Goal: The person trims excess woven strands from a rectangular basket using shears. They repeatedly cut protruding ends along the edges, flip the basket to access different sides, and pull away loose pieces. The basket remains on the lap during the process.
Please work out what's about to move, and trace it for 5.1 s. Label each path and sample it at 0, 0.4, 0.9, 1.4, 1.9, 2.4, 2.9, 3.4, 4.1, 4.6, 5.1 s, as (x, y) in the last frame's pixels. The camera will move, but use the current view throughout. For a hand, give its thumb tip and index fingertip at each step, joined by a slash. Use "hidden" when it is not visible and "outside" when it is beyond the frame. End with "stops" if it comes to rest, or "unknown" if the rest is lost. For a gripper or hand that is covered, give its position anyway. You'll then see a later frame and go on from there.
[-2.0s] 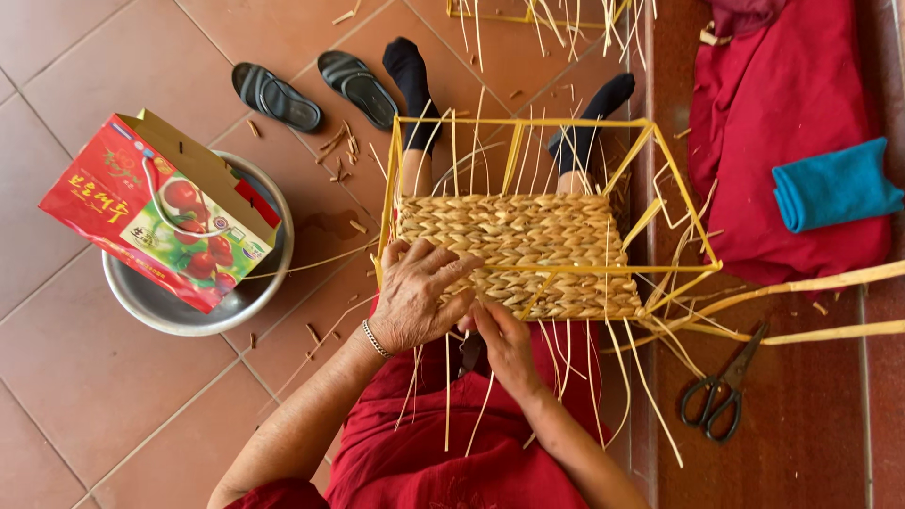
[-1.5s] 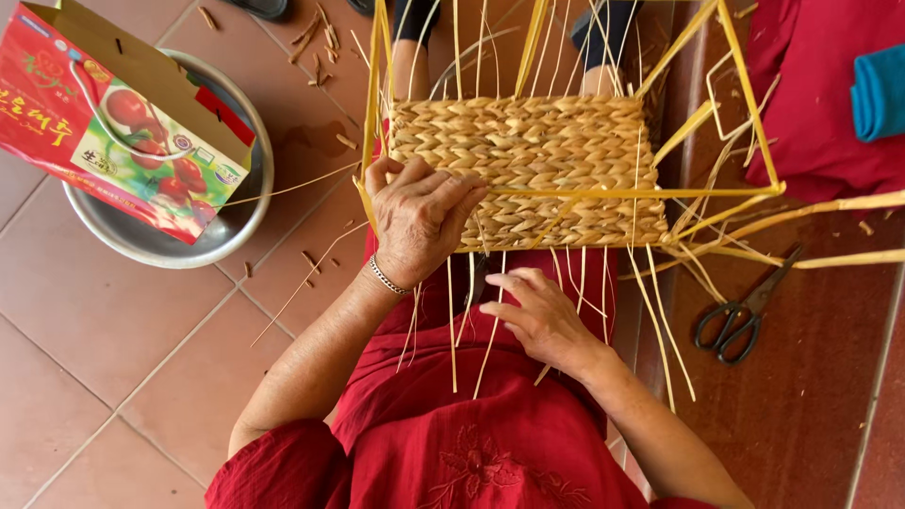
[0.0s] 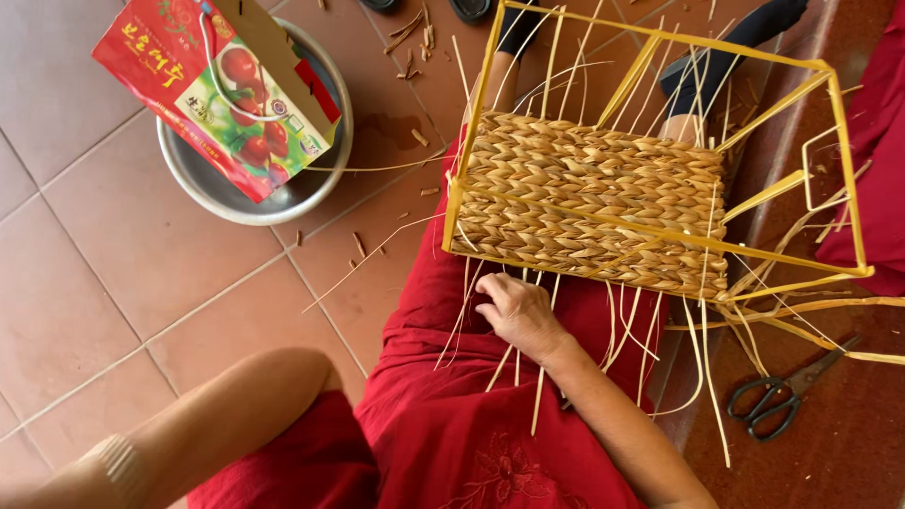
woven basket with yellow wire frame: (594, 201) (604, 205) (611, 205) (616, 207) (618, 212) (615, 212) (613, 205) stops
left hand: (377, 384)/(356, 317) (497, 209)/(495, 183) (545, 226)/(522, 223) (550, 227)/(512, 228) (549, 225)/(515, 222) (547, 223)/(519, 218) (532, 231)/(525, 218) (544, 224)/(532, 217) (544, 225)/(510, 218) (544, 224)/(513, 217) (505, 213)/(519, 200)
right hand: (478, 307)/(483, 289) (475, 285)/(478, 274) (504, 288)/(503, 281) (504, 268)/(494, 291) (496, 293)/(491, 317) (498, 312)/(493, 335) (516, 241)/(497, 255) (475, 322)/(464, 310) (472, 290)/(466, 309) (474, 319)/(472, 342) (492, 227)/(481, 241)

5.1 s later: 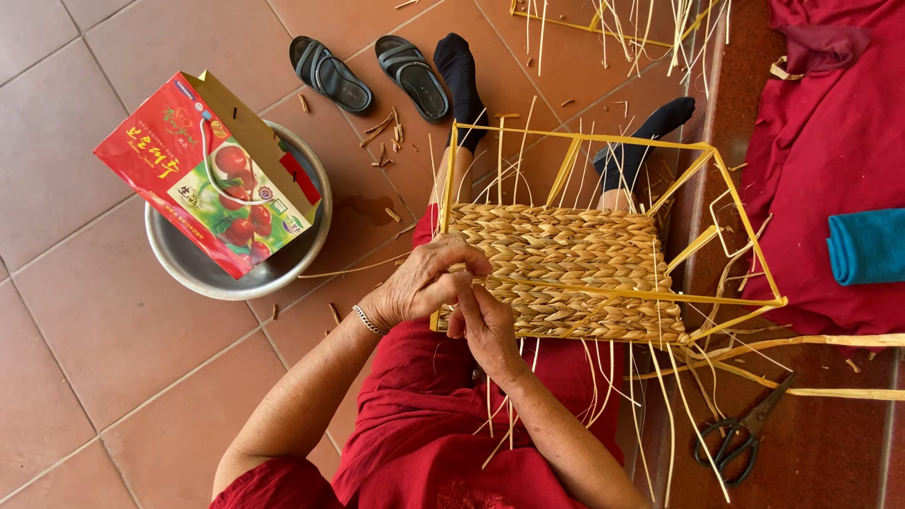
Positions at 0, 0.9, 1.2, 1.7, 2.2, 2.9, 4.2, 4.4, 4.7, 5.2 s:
woven basket with yellow wire frame: (560, 269) (556, 278) (554, 278) (541, 280) (523, 270) (528, 269) (548, 262) (545, 262) stops
black-handled shears: (741, 430) (741, 430) (741, 430) (741, 430) (741, 430) (738, 445) (668, 432) (672, 430) (662, 407) (661, 386)
left hand: (468, 278)/(480, 268) (436, 275)/(443, 263) (387, 335)/(395, 325) (419, 336)/(421, 326) (382, 306)/(380, 289) (519, 310)/(533, 299) (620, 324)/(632, 310) (615, 324)/(618, 331) (488, 344)/(480, 340) (510, 335)/(513, 298)
right hand: (460, 292)/(450, 305) (765, 396)/(749, 386) (758, 380)/(758, 372) (660, 357)/(674, 345) (655, 386)/(662, 375) (707, 453)/(745, 467) (645, 479)/(673, 433) (647, 476)/(674, 431) (652, 451)/(667, 406) (660, 432)/(666, 390)

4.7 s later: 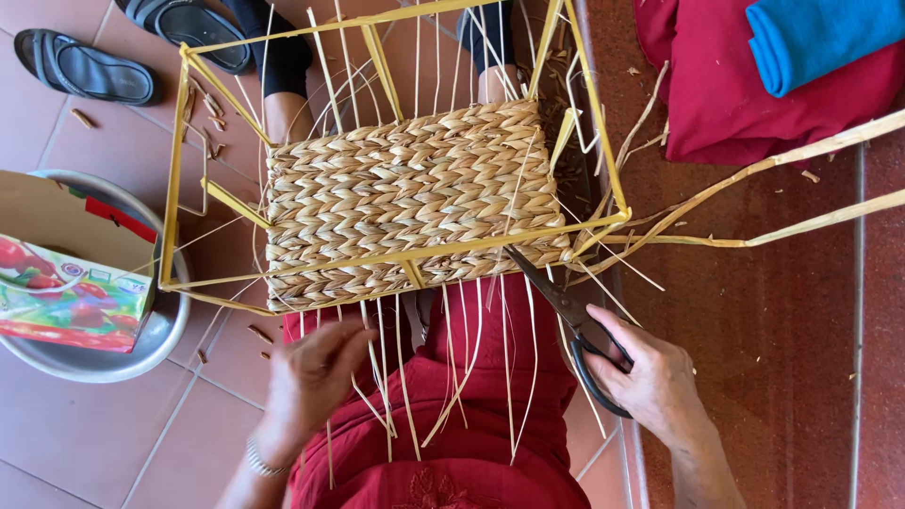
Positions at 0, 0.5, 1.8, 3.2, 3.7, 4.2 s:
black-handled shears: (577, 325) (573, 305) (573, 295) (549, 284) (541, 276) (592, 299)
left hand: (367, 336)/(361, 332) (384, 318)/(372, 276) (440, 268)/(440, 235) (432, 267)/(437, 258) (426, 257)/(439, 249) (428, 254)/(423, 243)
right hand: (589, 359)/(593, 308) (590, 341)/(587, 293) (586, 329)/(584, 278) (565, 316)/(562, 261) (558, 297)/(552, 254) (607, 321)/(605, 276)

